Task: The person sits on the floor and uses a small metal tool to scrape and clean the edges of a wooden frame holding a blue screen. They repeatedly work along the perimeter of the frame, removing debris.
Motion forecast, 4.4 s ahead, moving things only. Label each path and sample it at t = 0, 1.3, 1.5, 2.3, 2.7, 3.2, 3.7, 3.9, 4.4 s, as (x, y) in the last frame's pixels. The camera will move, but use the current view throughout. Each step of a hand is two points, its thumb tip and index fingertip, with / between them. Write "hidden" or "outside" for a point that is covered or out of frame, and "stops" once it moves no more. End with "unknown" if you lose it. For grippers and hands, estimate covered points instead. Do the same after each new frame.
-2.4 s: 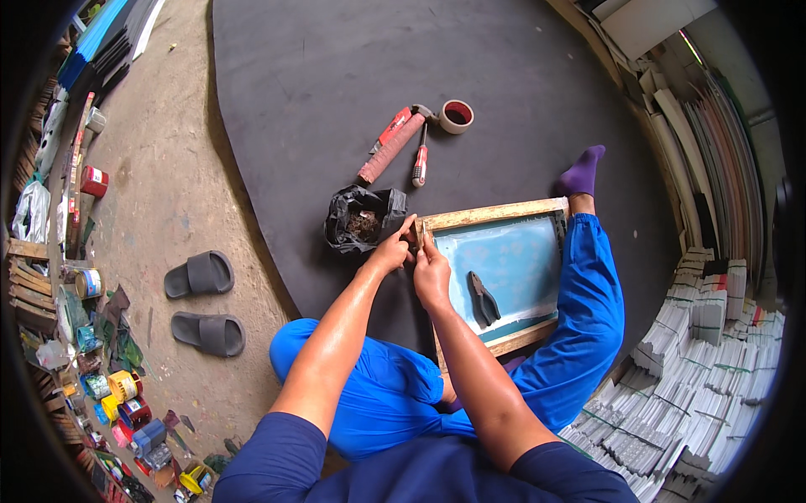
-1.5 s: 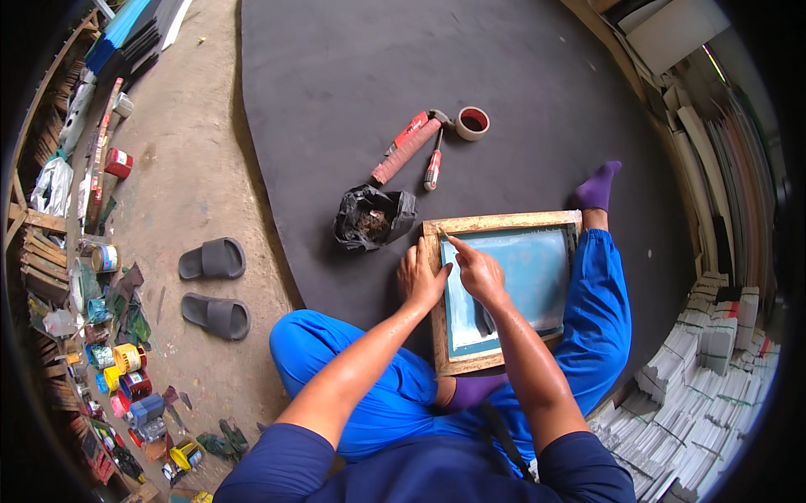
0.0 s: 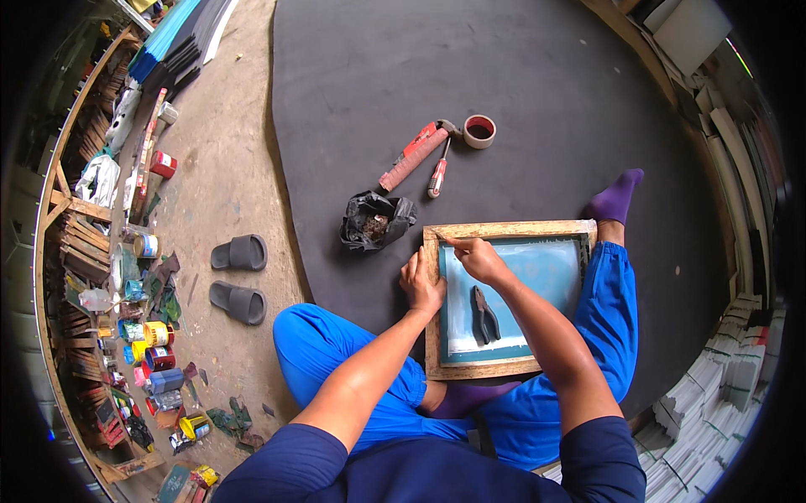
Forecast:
wooden frame with blue screen: (510, 297) (502, 289) (501, 286) (497, 285) (495, 286) stops
small metal scraping tool: (443, 239) (458, 222) (458, 215) (452, 221) (445, 220) (442, 219) (471, 229) (465, 224) (451, 224)
left hand: (440, 279)/(420, 247) (448, 257)/(430, 220) (448, 274)/(425, 237) (432, 285)/(419, 260) (437, 271)/(418, 246) (434, 271)/(419, 247) (432, 270)/(419, 244) (432, 271)/(420, 245) (436, 262)/(418, 237)
right hand: (460, 252)/(450, 238) (466, 229)/(460, 221) (467, 227)/(462, 217) (462, 237)/(459, 221) (457, 233)/(453, 220) (454, 232)/(449, 219) (475, 248)/(476, 231) (471, 243)/(470, 228) (464, 242)/(459, 226)

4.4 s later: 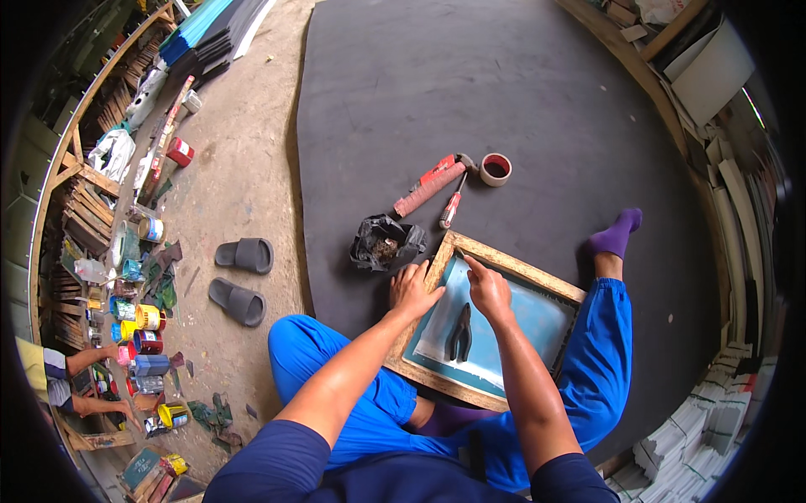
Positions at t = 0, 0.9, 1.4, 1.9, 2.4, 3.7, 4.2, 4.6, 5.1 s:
wooden frame with blue screen: (490, 322) (488, 321) (489, 324) (488, 323) (494, 325) (508, 327) stops
left hand: (441, 290)/(427, 263) (444, 280)/(434, 263) (443, 281)/(433, 264) (441, 282)/(430, 266) (445, 280)/(434, 264) (457, 299)/(441, 284) (447, 273)/(447, 249) stops
right hand: (471, 273)/(469, 258) (474, 269)/(468, 255) (472, 270)/(466, 255) (467, 273)/(465, 260) (472, 264)/(469, 249) (463, 286)/(469, 269) (460, 292)/(465, 275) (458, 289)/(466, 274) (454, 287)/(466, 275)

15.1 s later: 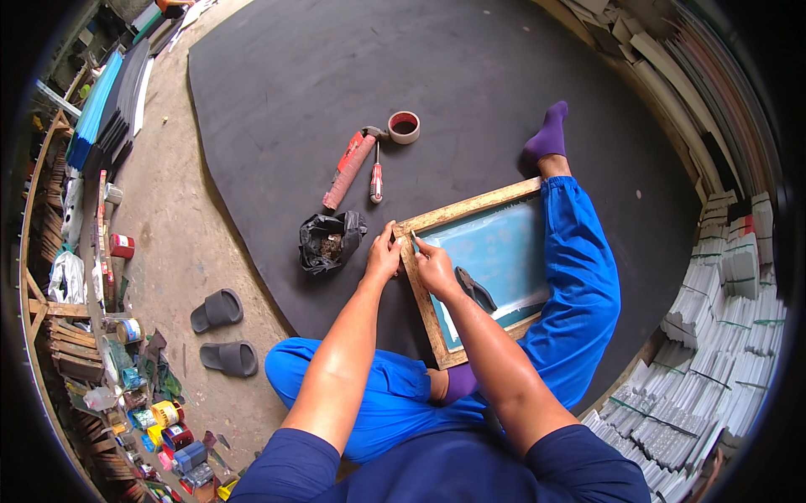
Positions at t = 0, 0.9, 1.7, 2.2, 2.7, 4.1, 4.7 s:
wooden frame with blue screen: (481, 267) (478, 268) (479, 267) (478, 267) (480, 266) (468, 256) (473, 257)
left hand: (398, 242)/(391, 222) (398, 243)/(391, 222) (400, 243)/(392, 221) (398, 244)/(391, 223) (405, 245)/(394, 224) (392, 252)/(362, 232) (401, 259)/(372, 242)

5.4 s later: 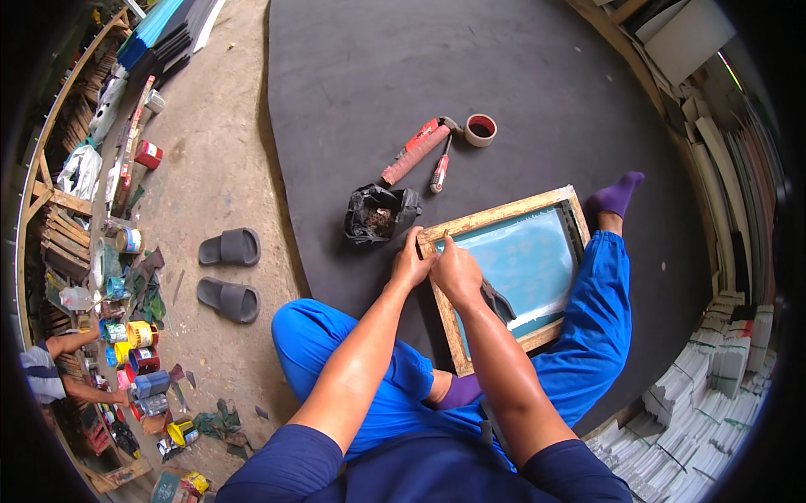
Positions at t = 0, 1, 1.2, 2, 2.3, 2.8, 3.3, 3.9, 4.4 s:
left hand: (438, 254)/(420, 226) (436, 253)/(418, 225) (436, 253)/(418, 225) (438, 251)/(420, 224) (435, 254)/(416, 226) (432, 251)/(415, 223) (429, 249)/(410, 224) (438, 238)/(430, 220) (440, 238)/(431, 222)
right hand: (443, 255)/(451, 239) (439, 256)/(448, 239) (439, 255)/(449, 238) (446, 251)/(450, 233) (443, 258)/(446, 238) (446, 250)/(450, 233) (447, 243)/(443, 231) (467, 258)/(465, 242) (458, 255)/(461, 239)

